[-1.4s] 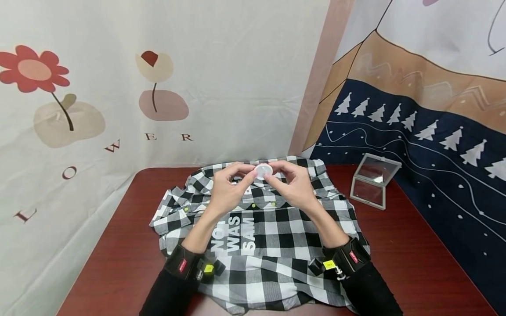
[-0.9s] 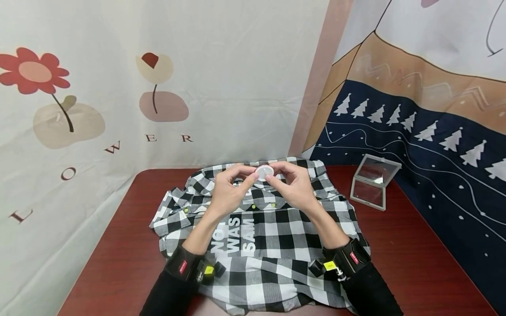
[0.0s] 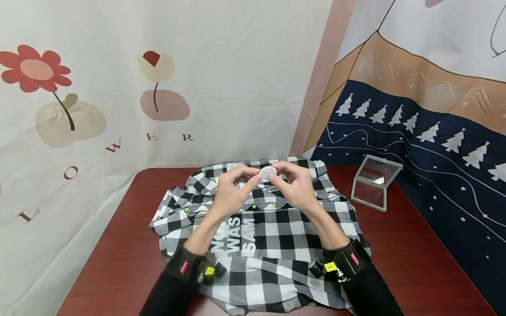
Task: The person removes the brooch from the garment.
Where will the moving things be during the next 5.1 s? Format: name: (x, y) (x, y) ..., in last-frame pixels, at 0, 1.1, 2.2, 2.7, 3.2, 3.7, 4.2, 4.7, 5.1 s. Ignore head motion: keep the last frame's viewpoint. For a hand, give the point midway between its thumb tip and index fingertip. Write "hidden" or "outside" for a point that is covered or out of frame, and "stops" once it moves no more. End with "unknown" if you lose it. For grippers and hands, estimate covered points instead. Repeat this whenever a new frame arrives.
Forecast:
round red and white brooch: (268, 174) (262, 176) (262, 178) (265, 177) (277, 180) (302, 184) (324, 186) (349, 186) (365, 187)
left hand: (263, 177) (258, 175) (262, 178) (262, 176) (264, 180) (280, 185) (297, 190) (314, 192) (323, 195)
right hand: (269, 174) (267, 177) (266, 180) (267, 179) (277, 183) (302, 186) (325, 188) (351, 188) (367, 188)

